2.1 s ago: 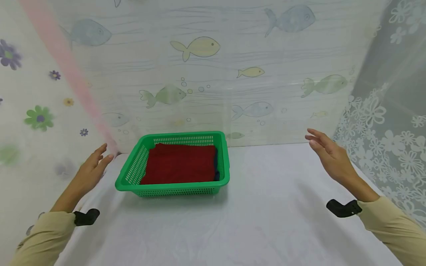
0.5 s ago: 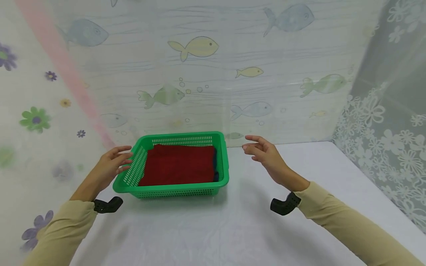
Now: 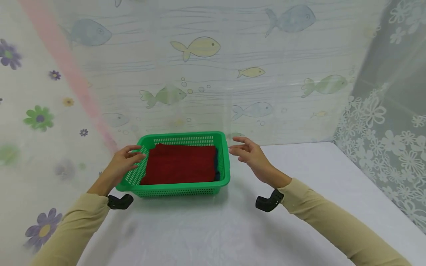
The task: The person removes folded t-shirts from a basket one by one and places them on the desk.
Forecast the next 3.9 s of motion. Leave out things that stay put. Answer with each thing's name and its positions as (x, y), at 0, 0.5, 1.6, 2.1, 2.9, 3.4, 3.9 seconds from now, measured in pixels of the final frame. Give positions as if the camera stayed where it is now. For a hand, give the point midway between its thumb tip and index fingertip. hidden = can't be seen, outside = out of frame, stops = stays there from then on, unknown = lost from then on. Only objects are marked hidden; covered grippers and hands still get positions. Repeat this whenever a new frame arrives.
left hand: (142, 150) (147, 155) (150, 161) (150, 162) (153, 164) stops
right hand: (229, 144) (214, 148) (200, 155) (198, 158) stops

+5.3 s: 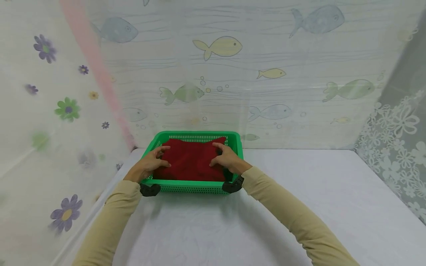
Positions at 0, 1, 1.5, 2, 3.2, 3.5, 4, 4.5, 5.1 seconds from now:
red folded t-shirt: (192, 160) (190, 158) (194, 154) (199, 149) (216, 143) (225, 141) (240, 141) (256, 141) (278, 142)
left hand: (168, 156) (166, 150) (168, 145) (172, 142) (185, 135) (192, 134) (207, 133) (221, 133) (241, 133)
right hand: (209, 154) (209, 146) (214, 142) (218, 137) (241, 131) (250, 129) (265, 128) (281, 129) (302, 131)

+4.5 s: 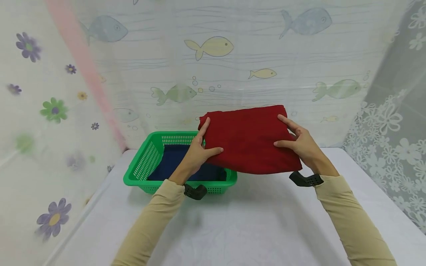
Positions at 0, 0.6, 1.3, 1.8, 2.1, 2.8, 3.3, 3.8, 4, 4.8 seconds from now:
red folded t-shirt: (248, 140) (270, 141) (290, 144) (293, 152) (293, 157) (294, 165) (291, 170) (289, 172) stops
left hand: (214, 133) (234, 133) (255, 136) (262, 143) (263, 149) (268, 156) (264, 163) (261, 166) (260, 168) (261, 172)
right hand: (273, 128) (293, 130) (312, 132) (312, 139) (311, 145) (311, 155) (311, 160) (310, 163) (310, 167) (310, 171)

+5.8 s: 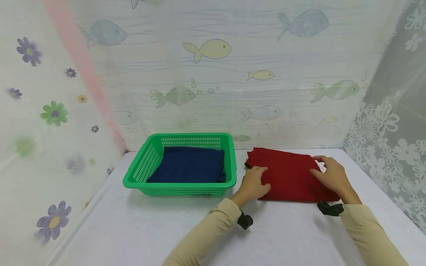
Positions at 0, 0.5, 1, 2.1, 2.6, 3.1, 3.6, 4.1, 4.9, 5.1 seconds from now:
left hand: (267, 177) (269, 185) (262, 180) (213, 157) (187, 144) (175, 140) (170, 144) (165, 146) (165, 152) (166, 152)
right hand: (310, 164) (302, 162) (289, 156) (242, 147) (231, 139) (220, 137) (209, 143) (204, 148) (203, 155) (202, 157)

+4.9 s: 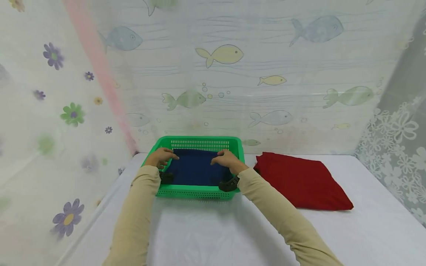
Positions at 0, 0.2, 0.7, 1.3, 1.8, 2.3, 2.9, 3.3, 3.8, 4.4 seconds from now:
left hand: (174, 154) (176, 154) (175, 159) (175, 164) (177, 164) (178, 164) (177, 162) (177, 158) (175, 153) (175, 149)
right hand: (212, 158) (212, 160) (212, 162) (212, 162) (212, 164) (210, 163) (209, 163) (209, 163) (210, 156) (215, 146)

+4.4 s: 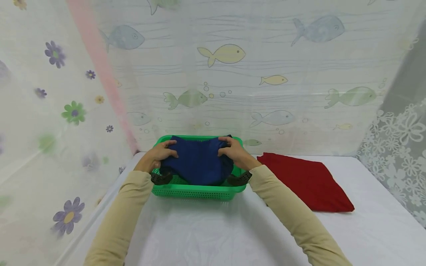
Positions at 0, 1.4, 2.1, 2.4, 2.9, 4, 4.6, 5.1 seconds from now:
navy blue folded t-shirt: (199, 160) (213, 157) (233, 166) (245, 169) (267, 185) (301, 215) (317, 229) (322, 237)
left hand: (176, 148) (185, 142) (201, 152) (209, 156) (230, 169) (260, 195) (277, 215) (279, 224)
right hand: (216, 146) (237, 136) (263, 146) (278, 150) (301, 164) (335, 194) (350, 207) (353, 217)

